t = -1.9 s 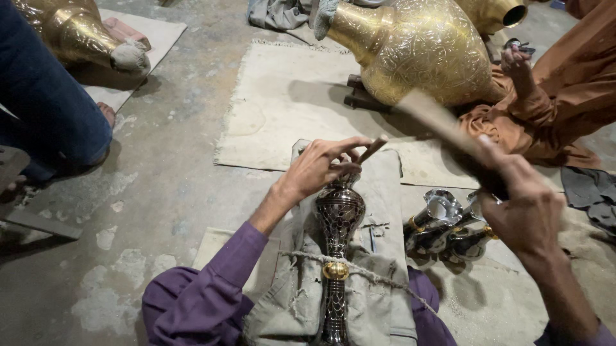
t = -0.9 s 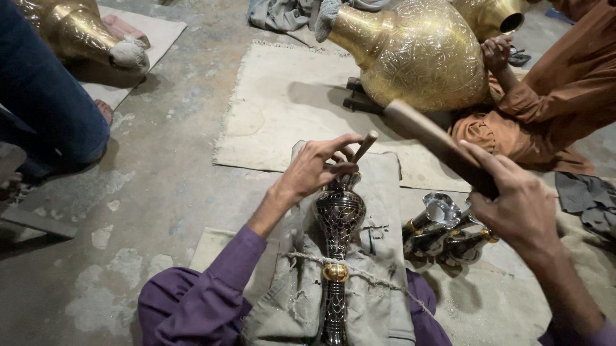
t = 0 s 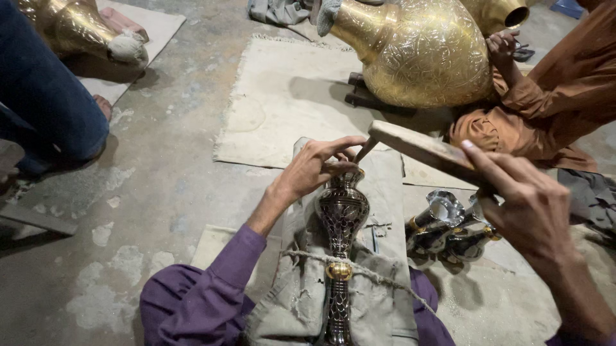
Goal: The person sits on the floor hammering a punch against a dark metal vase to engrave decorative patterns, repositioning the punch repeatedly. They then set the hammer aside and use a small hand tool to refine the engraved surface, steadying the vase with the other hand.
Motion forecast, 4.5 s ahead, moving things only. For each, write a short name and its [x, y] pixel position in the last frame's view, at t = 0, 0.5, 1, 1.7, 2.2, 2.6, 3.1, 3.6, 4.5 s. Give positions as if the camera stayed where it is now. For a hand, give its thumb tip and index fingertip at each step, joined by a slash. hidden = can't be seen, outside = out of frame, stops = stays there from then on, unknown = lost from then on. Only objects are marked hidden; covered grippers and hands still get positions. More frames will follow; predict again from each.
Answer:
flat wooden hammer stick: [448, 161] [447, 140] [443, 121] [464, 162] hidden hidden hidden hidden hidden
wooden-handled engraving punch: [365, 150] [353, 144] [347, 141] [269, 182] [254, 295] [298, 266] [305, 249] [309, 270] [317, 309]
dark metal vase with gold band: [341, 242] [341, 242] [341, 242] [341, 242] [341, 242] [341, 242] [341, 242] [341, 234] [539, 235]
thin white rope: [366, 273] [366, 273] [366, 273] [366, 273] [366, 273] [366, 273] [358, 281] [320, 336] [361, 325]
left hand: [354, 169]/[368, 137] [351, 165]/[354, 133] [349, 163]/[346, 134] [285, 199]/[262, 166] [268, 297]/[268, 289] [296, 269]/[314, 239] [319, 255]/[318, 252] outside [313, 321]/[324, 298]
right hand: [482, 187]/[476, 149] [463, 164]/[460, 126] [454, 146]/[443, 105] [461, 220]/[471, 183] [371, 341]/[373, 313] [377, 341]/[376, 322] [343, 312]/[333, 285] [359, 259]/[324, 258] [559, 213]/[562, 208]

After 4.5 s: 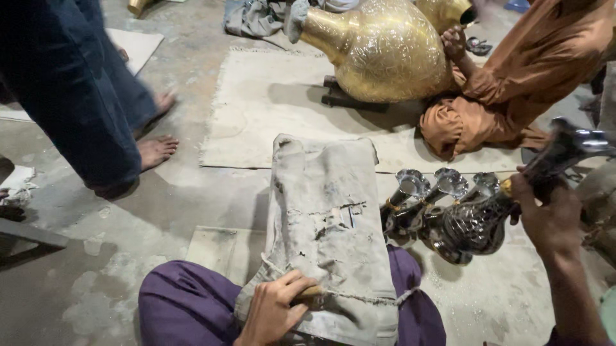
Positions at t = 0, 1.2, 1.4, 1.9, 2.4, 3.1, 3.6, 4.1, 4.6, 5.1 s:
wooden-handled engraving punch: [308, 291] [329, 297] [329, 297] [328, 297] [332, 301] [325, 300] [318, 294] stops
dark metal vase with gold band: [499, 200] [268, 138] [252, 139] [246, 184] [253, 192] [251, 191] [251, 191] [251, 191] [258, 177] [256, 191]
left hand: [305, 303]/[313, 281] [322, 311]/[333, 287] [322, 310]/[331, 286] [323, 309]/[332, 287] [324, 313]/[334, 290] [319, 315]/[329, 290] [314, 307]/[323, 283] [316, 303]/[323, 282] [319, 306]/[327, 282] [314, 304]/[322, 282]
right hand: [516, 180]/[519, 177] [303, 99]/[285, 80] [283, 116]/[268, 82] [239, 179]/[247, 160] [250, 180]/[265, 170] [374, 149]/[369, 127] [405, 200]/[412, 165] [270, 184]/[252, 145] [276, 142]/[263, 142] [271, 174]/[258, 174]

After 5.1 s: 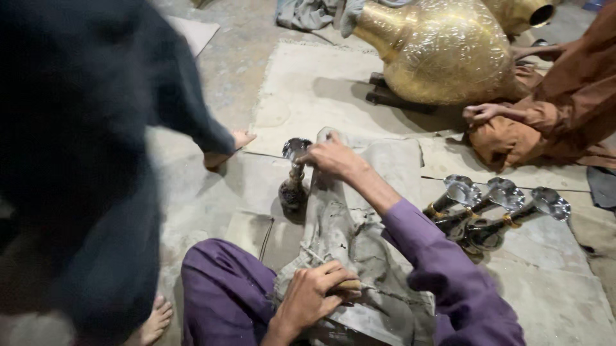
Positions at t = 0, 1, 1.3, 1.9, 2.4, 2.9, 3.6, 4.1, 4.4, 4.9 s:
wooden-handled engraving punch: [346, 284] [335, 280] [337, 277] [329, 331] [316, 235] [278, 281] [286, 272] [291, 266] [314, 257] [311, 246]
dark metal vase with gold band: [438, 207] [473, 193] [497, 171] [354, 218] [352, 216] [350, 222] [354, 226] stops
dark metal divider tool: hidden hidden hidden hidden hidden hidden [384, 222] [423, 222] [453, 221] [439, 236]
thin white rope: [377, 291] [376, 287] [379, 293] [355, 341] [377, 227] [382, 250] stops
left hand: [341, 296]/[351, 275] [332, 293]/[342, 273] [330, 288]/[341, 272] [320, 329]/[329, 316] [322, 233]/[328, 219] [291, 285]/[290, 276] [285, 304]/[290, 293] [289, 276]/[293, 263] [310, 268]/[306, 264] [317, 249]/[311, 241]
right hand: [309, 165]/[297, 164] [504, 177]/[505, 140] [504, 199]/[562, 147] [354, 322]/[351, 282] [385, 234]/[381, 226] [347, 320]/[333, 304] [383, 231]/[395, 230] [431, 210]/[433, 211] [461, 220]/[457, 214] [446, 238]/[446, 208]

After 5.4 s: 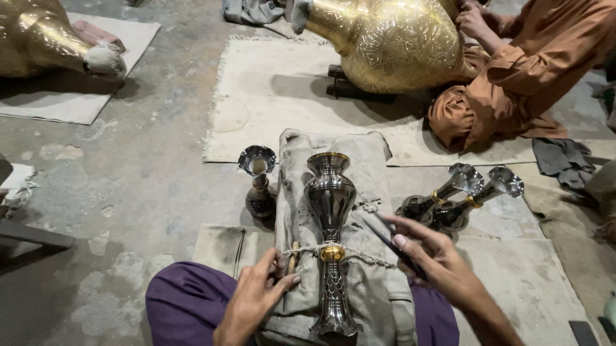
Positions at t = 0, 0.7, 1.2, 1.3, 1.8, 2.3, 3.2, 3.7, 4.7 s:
wooden-handled engraving punch: [292, 263] [287, 279] stops
dark metal divider tool: [397, 246] [382, 215] [380, 215] [380, 215] [379, 215] [376, 216] [377, 213] [356, 224] [356, 206]
left hand: [294, 274]/[285, 261] [334, 223]/[335, 180] [338, 226]/[348, 190] [336, 226]/[348, 191] [335, 226]/[348, 192] [337, 227]/[341, 179] [333, 225]/[334, 172] [304, 192]/[314, 178] [346, 207]/[351, 193]
right hand: [401, 242]/[391, 223] [378, 230]/[372, 201] [378, 227]/[373, 200] [377, 228]/[372, 200] [375, 229]/[369, 200] [372, 228]/[369, 200] [370, 223]/[368, 198] [378, 233]/[357, 223] [369, 195]/[349, 168]

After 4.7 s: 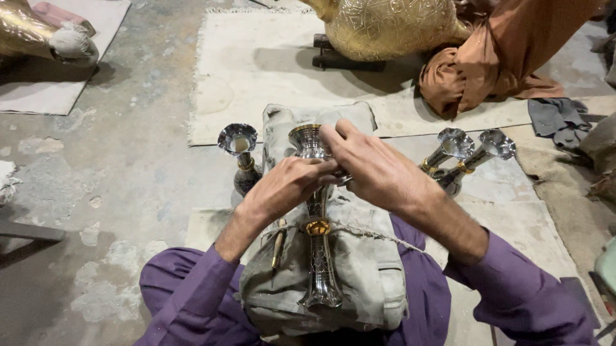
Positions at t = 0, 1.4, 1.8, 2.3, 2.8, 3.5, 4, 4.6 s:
dark metal vase with gold band: [317, 207] [321, 207] [323, 207] [327, 205] [330, 208] [334, 209] [331, 209] [323, 211]
dark metal divider tool: [343, 179] [359, 172] [358, 187] [356, 197] [367, 187] [363, 183] [361, 181] [368, 184]
left hand: [333, 181]/[338, 167] [326, 183]/[347, 171] [331, 179]/[333, 176] [323, 131]/[319, 125] [328, 129]/[321, 131] [332, 129]/[325, 127] [330, 129]/[322, 126] [323, 131]/[316, 131]
right hand: [355, 167]/[332, 140] [341, 176]/[331, 108] [332, 181]/[336, 155] [357, 202]/[345, 188] [366, 182]/[363, 180] [356, 203]/[355, 192] [359, 182]/[346, 174] [357, 189]/[350, 175]

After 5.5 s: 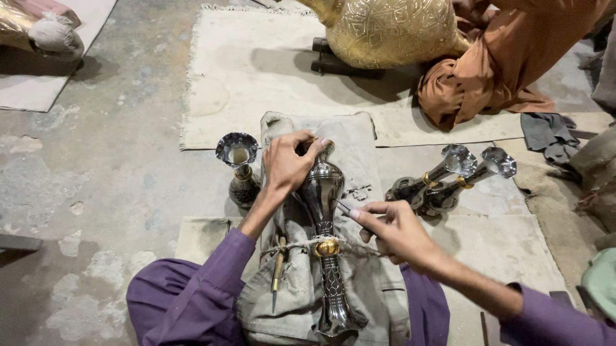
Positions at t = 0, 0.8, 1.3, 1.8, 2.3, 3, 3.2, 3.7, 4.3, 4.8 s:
dark metal divider tool: [354, 213] [355, 197] [353, 202] [356, 209] [356, 200] [377, 200] [384, 201] [384, 198] [380, 210] [373, 208]
left hand: [324, 141]/[317, 141] [323, 141]/[315, 141] [325, 140]/[314, 135] [326, 139]/[317, 139] [326, 139]/[315, 136] [305, 140]/[305, 143] [309, 141]/[308, 141] [307, 176]/[293, 147] [298, 320]/[330, 304] [308, 220]/[303, 178]
right hand: [357, 218]/[350, 220] [360, 197]/[363, 198] [370, 220]/[357, 191] [366, 224]/[343, 204] [373, 218]/[352, 210] [369, 211]/[356, 189] [384, 214]/[372, 189] [386, 206]/[378, 188] [385, 219]/[377, 200] [375, 214]/[369, 200]

